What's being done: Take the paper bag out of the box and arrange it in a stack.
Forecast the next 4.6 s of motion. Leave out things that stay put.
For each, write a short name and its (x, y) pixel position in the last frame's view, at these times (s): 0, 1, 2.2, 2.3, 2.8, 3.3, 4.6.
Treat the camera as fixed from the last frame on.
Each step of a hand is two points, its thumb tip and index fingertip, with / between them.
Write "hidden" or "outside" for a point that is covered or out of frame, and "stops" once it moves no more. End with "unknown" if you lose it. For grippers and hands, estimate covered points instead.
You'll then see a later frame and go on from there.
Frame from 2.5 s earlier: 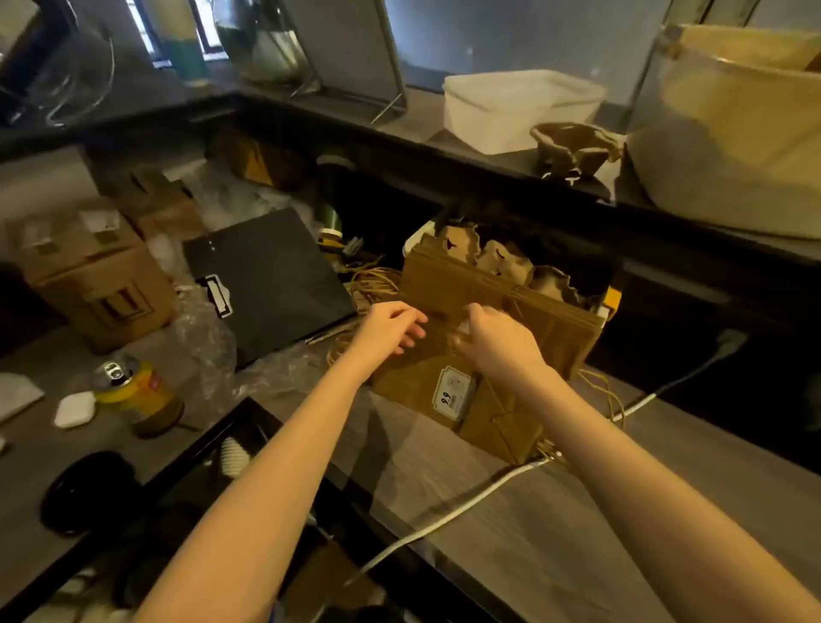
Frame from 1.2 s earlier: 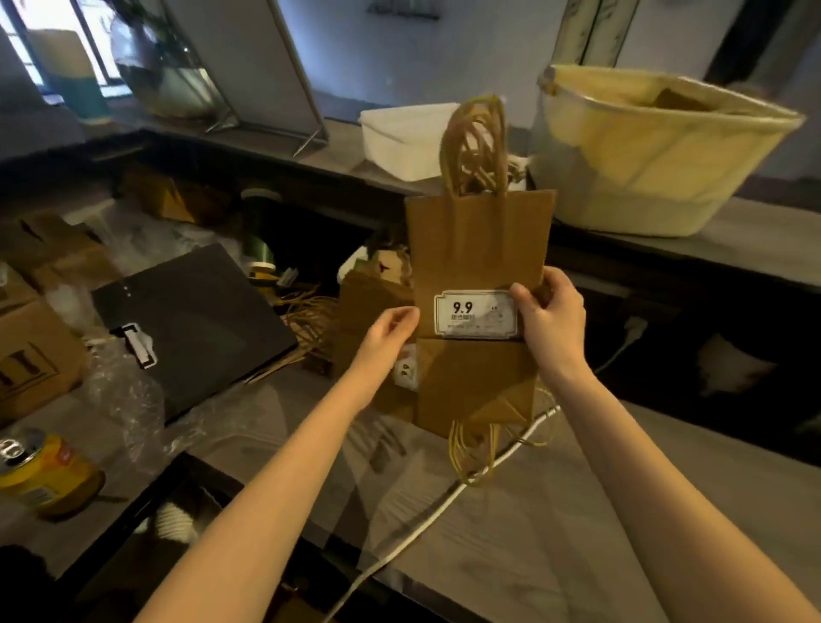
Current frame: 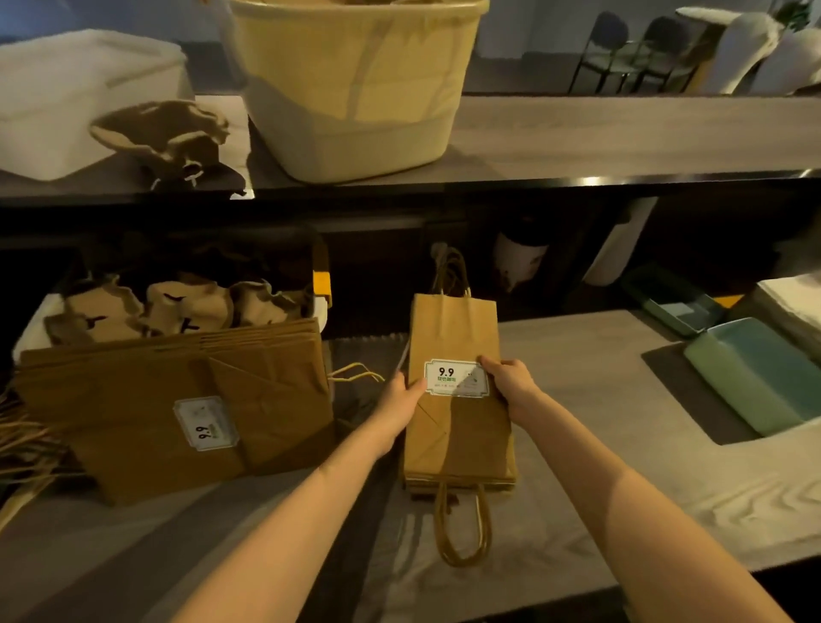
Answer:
stack of narrow brown paper bags: (457, 389) (494, 391) (501, 394) (492, 407) (505, 425) (505, 425) (496, 395)
narrow brown paper bag: hidden (433, 394) (444, 321) (453, 334) (472, 360) (524, 369) (508, 376)
left hand: (429, 375)/(410, 373) (448, 390)/(425, 387) (417, 293)/(411, 279) (427, 293)/(421, 284) (493, 319)/(496, 307) (502, 312)/(505, 307) (457, 363)/(447, 365)
right hand: (475, 359)/(474, 371) (527, 363)/(533, 362) (523, 366)/(519, 363) (513, 367)/(508, 366) (518, 310)/(517, 286) (536, 341)/(543, 326) (518, 363)/(520, 365)

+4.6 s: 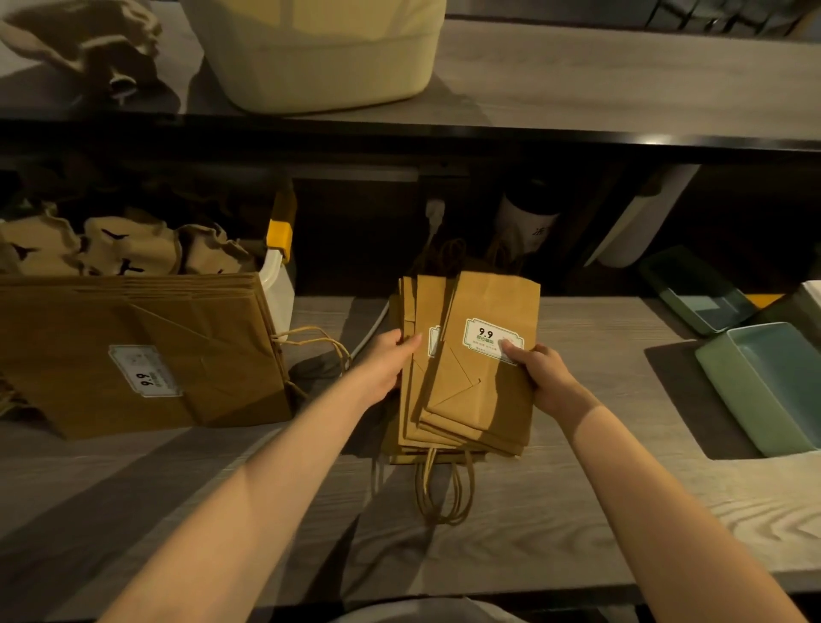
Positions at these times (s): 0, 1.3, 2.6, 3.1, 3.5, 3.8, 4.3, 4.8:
stack of narrow brown paper bags: (455, 379) (475, 378) (448, 406) (435, 393) (450, 390) (459, 389) (484, 385) (491, 391)
narrow brown paper bag: (408, 372) (397, 308) (475, 372) (447, 370) (467, 367) (478, 363) (501, 357) (498, 362)
narrow brown paper bag: hidden hidden hidden hidden hidden hidden (404, 360) (399, 307)
left hand: (427, 337)/(420, 337) (359, 263)/(353, 248) (430, 324)/(412, 325) (381, 362)/(383, 367) (402, 356)/(400, 348) (418, 361)/(392, 342) (398, 352)/(396, 348) (361, 272)/(362, 275)
right hand: (497, 345)/(501, 347) (505, 347)/(499, 349) (506, 359)/(522, 354) (471, 354)/(475, 371) (470, 358)/(481, 368) (483, 359)/(491, 359) (509, 352)/(519, 351) (513, 360)/(518, 357)

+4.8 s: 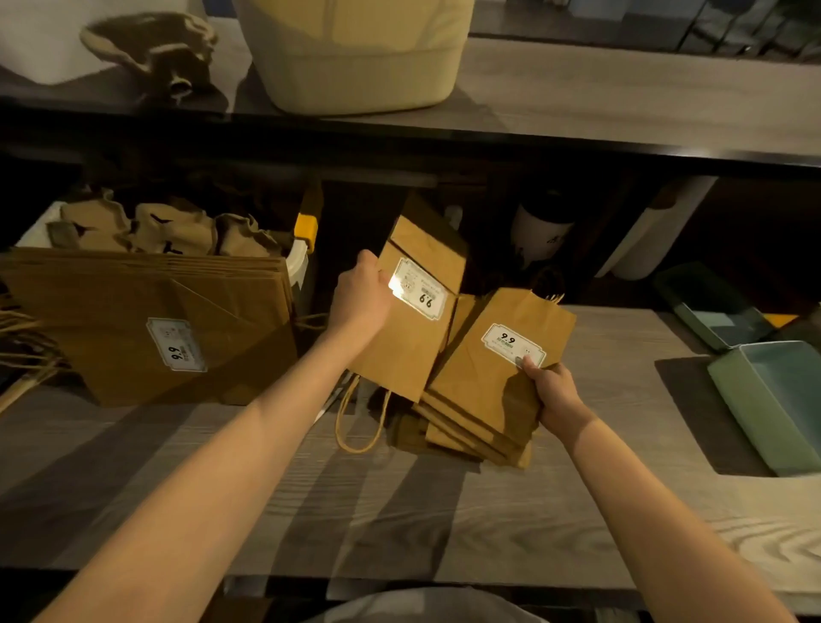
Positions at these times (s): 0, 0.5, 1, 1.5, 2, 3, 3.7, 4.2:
stack of narrow brown paper bags: (494, 375) (464, 413) (464, 413) (465, 372) (459, 369) (487, 325) (477, 328) (542, 260)
narrow brown paper bag: (505, 360) (485, 374) hidden hidden hidden hidden hidden hidden
narrow brown paper bag: (413, 299) (446, 321) (507, 342) (488, 370) (470, 368) hidden hidden hidden
left hand: (379, 264)/(379, 268) (441, 270)/(440, 251) (509, 294)/(519, 268) (430, 327)/(418, 322) (441, 339)/(413, 341) (441, 340)/(421, 289) (444, 369)/(417, 305) (493, 311)/(468, 228)
right hand: (521, 360)/(526, 359) (558, 321)/(572, 295) (523, 314)/(530, 300) (518, 367)/(541, 373) (488, 359)/(504, 366) (494, 340)/(531, 309) (484, 351)/(523, 312) (561, 273)/(612, 233)

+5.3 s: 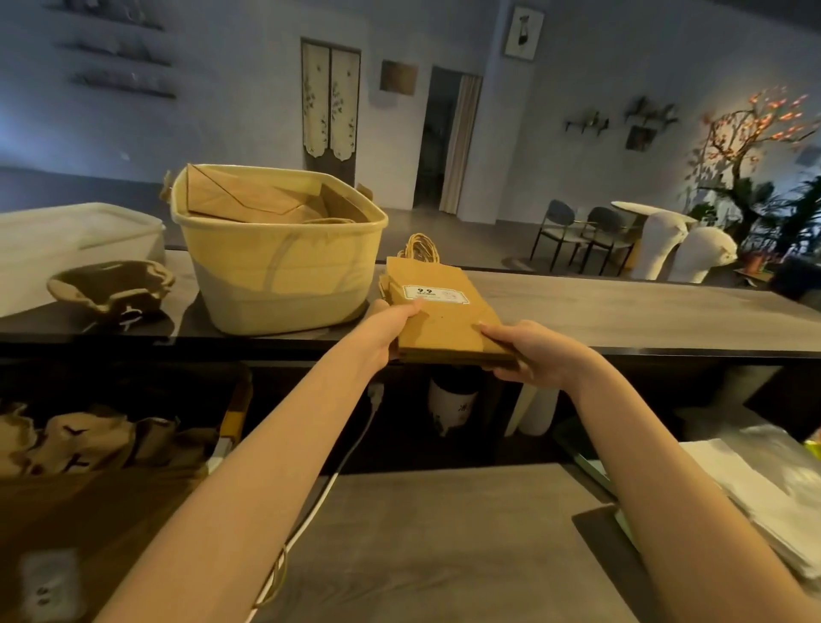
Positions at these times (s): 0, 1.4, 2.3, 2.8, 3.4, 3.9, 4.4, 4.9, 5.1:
stack of narrow brown paper bags: (439, 312) (424, 290) stops
stack of wide brown paper bags: (83, 552) (83, 552) (54, 574) (24, 539) (346, 485) (401, 568) (386, 565) (408, 567) (408, 568)
left hand: (423, 301)/(406, 310) (284, 330)/(295, 340) outside outside (263, 472)/(266, 454) (335, 533)/(347, 534) (313, 526)/(322, 543) (326, 537)/(292, 537) (309, 536)/(286, 533)
right hand: (476, 328)/(477, 345) (349, 318)/(338, 308) (8, 513)/(23, 470) (24, 470)/(35, 433) (421, 452)/(420, 442) (463, 548)/(462, 541) (434, 524)/(442, 527) (452, 539)/(462, 540) (457, 538)/(465, 540)

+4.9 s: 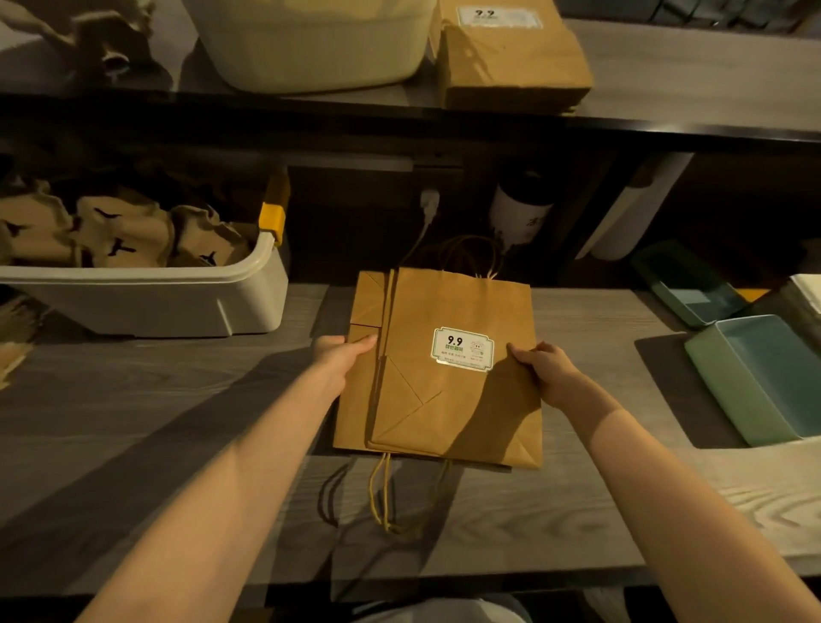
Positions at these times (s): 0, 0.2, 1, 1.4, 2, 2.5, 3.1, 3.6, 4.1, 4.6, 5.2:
stack of wide brown paper bags: (459, 369) (458, 370) (461, 371) (450, 389) (450, 389) (437, 393) (416, 369) (429, 372) (456, 357) (435, 310) (495, 227)
wide brown paper bag: (362, 362) (361, 361) (347, 311) (375, 325) (460, 328) (451, 358) hidden hidden hidden hidden hidden
left hand: (379, 337)/(347, 335) (363, 335)/(341, 332) (302, 259)/(296, 246) (356, 252)/(353, 222) (467, 281)/(469, 242) (386, 340)/(370, 321) (370, 356)/(339, 347) (389, 362)/(369, 360) (389, 349)/(373, 326) (373, 329)/(341, 302) (402, 287)/(370, 231)
right hand: (504, 350)/(513, 352) (510, 350)/(516, 352) (522, 357)/(525, 352) (548, 311)/(561, 291) (514, 292)/(524, 259) (509, 358)/(528, 352) (475, 358)/(488, 363) (480, 360)/(495, 370) (510, 365)/(521, 370) (474, 348)/(517, 303) (549, 301)/(590, 241)

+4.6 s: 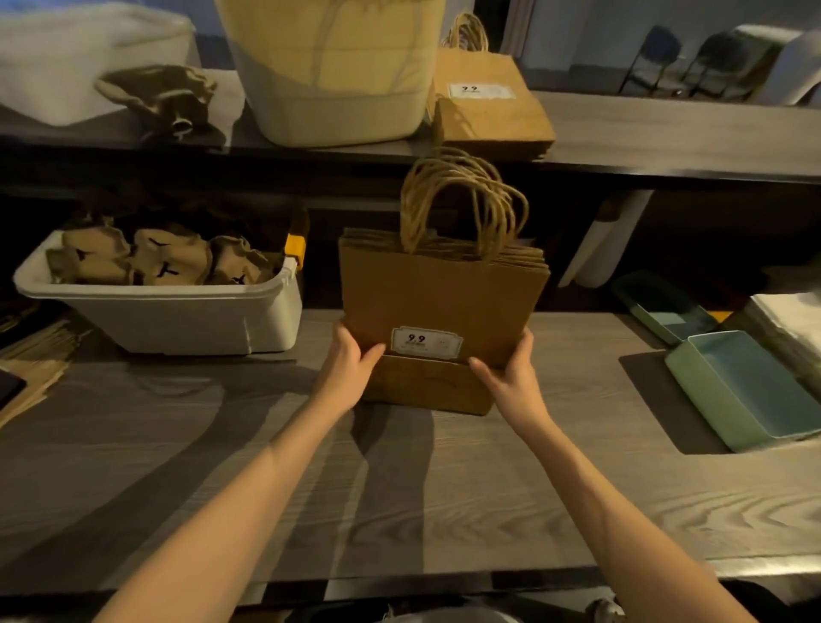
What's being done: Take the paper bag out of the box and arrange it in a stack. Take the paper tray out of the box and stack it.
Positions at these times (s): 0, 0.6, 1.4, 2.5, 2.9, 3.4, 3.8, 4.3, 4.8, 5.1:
stack of wide brown paper bags: (436, 324) (485, 250) (622, 34) (618, 114) (609, 118) (615, 122) (615, 122) hidden hidden hidden
white plastic box of paper trays: (167, 289) (167, 289) (167, 289) (167, 289) (167, 289) (167, 289) (167, 289) (133, 280) (142, 291) (145, 314)
left hand: (382, 340)/(353, 319) (408, 298)/(380, 253) (555, 51)/(522, 7) (540, 90)/(543, 94) (549, 79)/(551, 85) (406, 118)/(426, 127) (179, 217)/(202, 222) (40, 256)/(37, 245) (47, 280)/(35, 260) (51, 295)/(36, 283)
right hand: (471, 354)/(507, 316) (532, 308)/(563, 258) (702, 130)/(661, 126) (618, 130)/(627, 135) (660, 118)/(662, 146) (472, 129)/(462, 122) (296, 207)/(301, 200) (276, 261)/(300, 229) (281, 274)/(296, 242) (295, 293)/(300, 270)

